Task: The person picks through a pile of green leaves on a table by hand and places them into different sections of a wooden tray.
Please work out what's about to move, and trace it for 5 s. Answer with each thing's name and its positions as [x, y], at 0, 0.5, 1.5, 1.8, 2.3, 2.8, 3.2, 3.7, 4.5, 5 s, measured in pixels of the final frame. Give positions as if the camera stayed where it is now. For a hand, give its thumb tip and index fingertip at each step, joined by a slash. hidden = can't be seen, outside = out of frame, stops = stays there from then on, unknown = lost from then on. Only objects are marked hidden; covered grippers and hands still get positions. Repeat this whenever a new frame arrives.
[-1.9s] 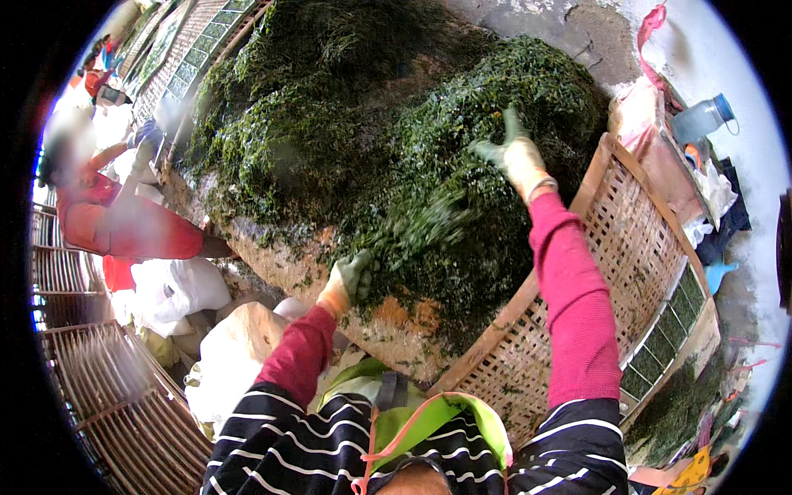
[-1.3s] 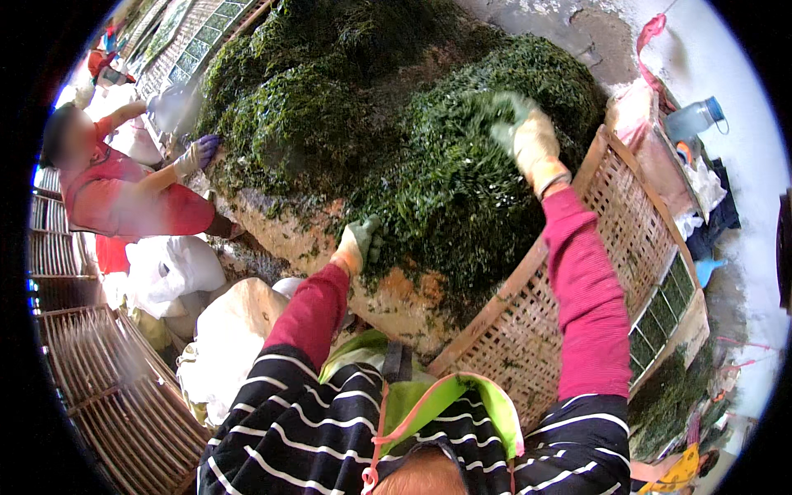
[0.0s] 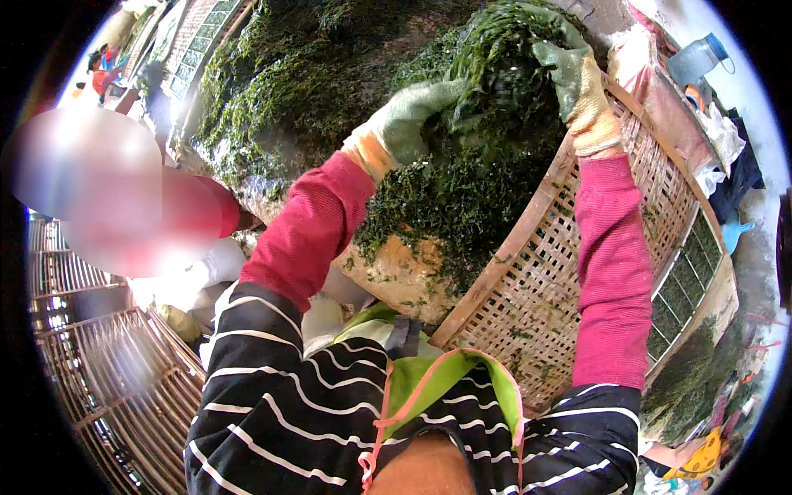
bunch of long green leafy strands: [501, 68] [451, 85] [432, 0] outside outside [363, 41] [493, 144] [598, 341] [605, 353] [605, 348]
left hand: [447, 77]/[472, 70] [424, 11]/[461, 7] outside unknown
right hand: [531, 49]/[536, 11] [450, 70]/[461, 16] [429, 61]/[421, 12] [438, 127]/[443, 107] [443, 148]/[439, 132] [344, 152]/[347, 137] [552, 104]/[549, 82] [617, 344]/[605, 333] [690, 387]/[691, 379] [615, 362]/[614, 366]

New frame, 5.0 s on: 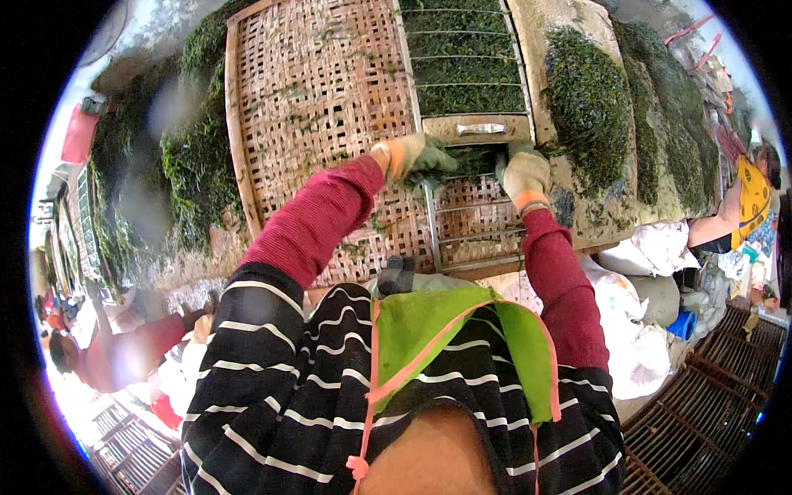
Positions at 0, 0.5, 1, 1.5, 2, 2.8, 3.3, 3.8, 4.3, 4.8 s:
bunch of long green leafy strands: [473, 161] [447, 167] [471, 164] [450, 170] [453, 162] [446, 170] [450, 169] [430, 168] [447, 169] [450, 166]
handful of short green leaves: hidden hidden hidden [616, 130] [638, 96] hidden hidden hidden hidden hidden
handful of short green leaves: hidden hidden hidden hidden hidden hidden hidden hidden [605, 145] [663, 138]
left hand: [450, 167]/[450, 162] [336, 175]/[335, 158] [468, 195]/[469, 161] [510, 193]/[509, 163] [511, 204]/[516, 174] [501, 195]/[506, 166] [516, 195]/[514, 163] [495, 193]/[497, 167] [511, 195]/[513, 163] [512, 199]/[517, 168]
right hand: [509, 166]/[516, 171] [499, 157]/[514, 166] [557, 171]/[564, 152] [625, 125]/[628, 117] [651, 93]/[650, 68] [524, 153]/[532, 118] [557, 173]/[559, 147] [481, 187]/[469, 161] [602, 154]/[621, 139] [659, 145]/[667, 119]

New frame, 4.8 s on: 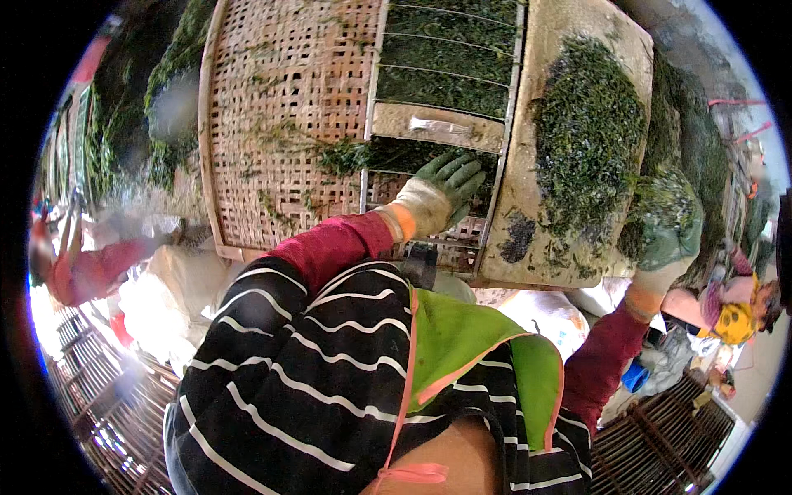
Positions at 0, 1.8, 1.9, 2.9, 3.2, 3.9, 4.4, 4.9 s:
bunch of long green leafy strands: [402, 156] [401, 159] [402, 158] [436, 155] [427, 158] [442, 161] [430, 159] [430, 159]
handful of short green leaves: [662, 200] [466, 166] [469, 166] hidden hidden hidden hidden hidden
pinch of short green leaves: hidden hidden hidden hidden hidden hidden [594, 165] [440, 152]
left hand: [462, 207]/[478, 176] [369, 189]/[370, 147] [366, 187]/[366, 146] [374, 163]/[388, 148] [376, 146]/[369, 110] [378, 143]/[361, 107] [387, 178]/[391, 144] [376, 189]/[380, 156]
right hand: [654, 207]/[675, 179] [413, 197]/[405, 162] [407, 196]/[397, 163] [395, 181]/[385, 155] [465, 159]/[465, 141] [401, 175]/[403, 153] [587, 165]/[594, 152] [475, 156]/[471, 138]

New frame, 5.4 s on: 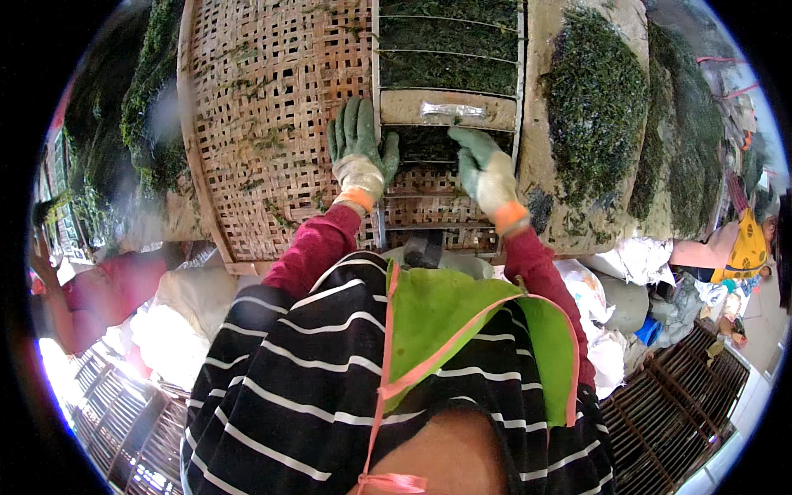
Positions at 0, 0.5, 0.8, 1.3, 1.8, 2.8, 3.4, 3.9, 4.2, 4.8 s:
wooden press block with metal handle: [448, 110] [448, 110] [448, 110] [448, 110] [443, 116] [437, 134] [454, 142] stops
left hand: [390, 136]/[365, 100] [376, 155]/[347, 125] [393, 164]/[385, 129] [393, 182]/[365, 152] [407, 170]/[367, 132] [416, 147]/[408, 100] [347, 200]/[341, 182] [381, 124]/[378, 98] [429, 98]/[434, 84] [452, 122]/[469, 98]
right hand: [472, 154]/[460, 135] [507, 172]/[496, 156] [439, 147]/[423, 131] [416, 138]/[398, 126] [449, 125]/[437, 109] [445, 148]/[436, 122] [400, 195]/[394, 160] [422, 178]/[428, 160] [458, 155]/[447, 149] [417, 184]/[418, 168]

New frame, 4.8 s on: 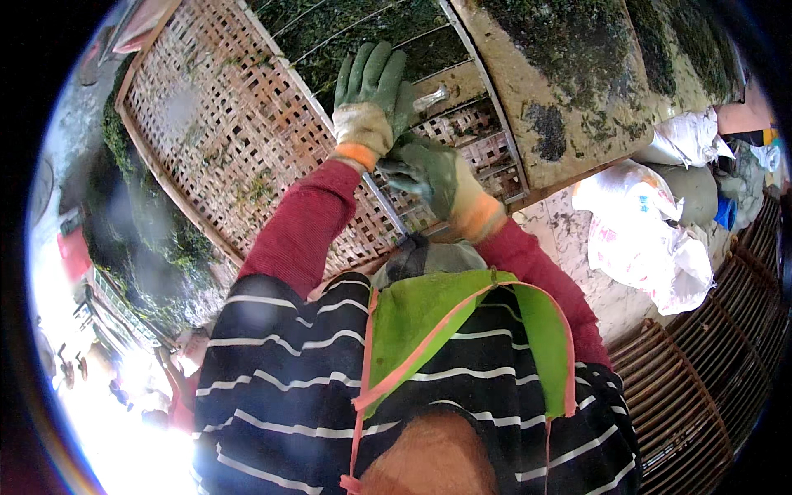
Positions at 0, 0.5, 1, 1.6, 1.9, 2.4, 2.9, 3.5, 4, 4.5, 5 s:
bunch of long green leafy strands: hidden hidden hidden hidden [154, 249] [156, 258] [115, 232] [135, 236] [175, 229] [114, 241] [124, 230]
left hand: [405, 84]/[404, 52] [405, 90]/[399, 57] [273, 200]/[255, 182] [259, 210]/[247, 196] [234, 263]/[216, 256] [231, 262]/[220, 259] [209, 267]/[198, 262] [133, 235]/[139, 216] [224, 260]/[220, 251] [186, 263]/[189, 251] [144, 232]/[145, 223]
right hand: [404, 162]/[398, 146] [417, 74]/[414, 34] [470, 166]/[475, 144] [344, 162]/[339, 157] [210, 239]/[184, 236] [162, 229]/[156, 231] [107, 206]/[109, 194] [131, 180]/[131, 182] [176, 192]/[156, 178] [85, 195]/[89, 195] [117, 195]/[110, 194]

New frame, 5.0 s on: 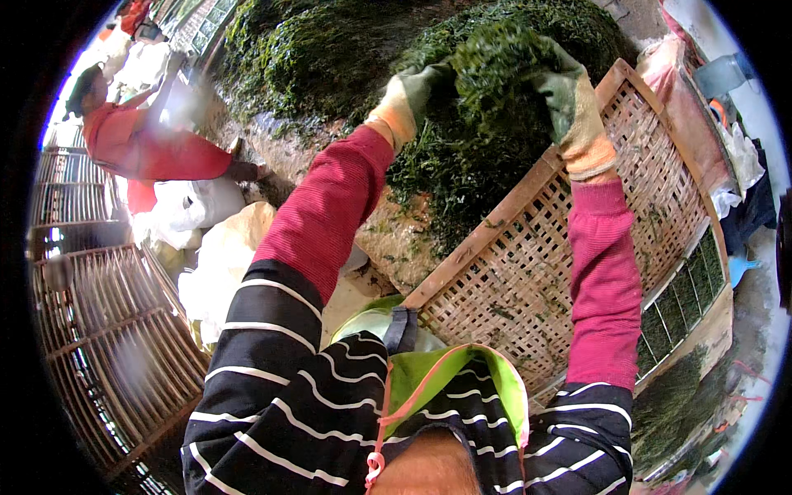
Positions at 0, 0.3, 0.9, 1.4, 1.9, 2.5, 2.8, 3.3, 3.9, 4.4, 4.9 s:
bunch of long green leafy strands: [497, 72] [515, 66] [438, 61] outside [536, 381] [594, 400] [576, 378] [574, 378] [565, 368] [572, 383] [563, 372]
handful of short green leaves: hidden hidden hidden hidden hidden hidden hidden hidden hidden [621, 424] [646, 461]
left hand: [442, 72]/[450, 70] [466, 66]/[490, 71] outside unknown
right hand: [548, 67]/[538, 40] [549, 60]/[551, 46] [446, 77]/[450, 65] [433, 166]/[449, 134] [561, 349]/[555, 331] [635, 407]/[637, 393] [641, 425]/[642, 420] [581, 385]/[579, 384] [577, 386]/[575, 389] [615, 425]/[632, 428] [656, 454]/[668, 451]

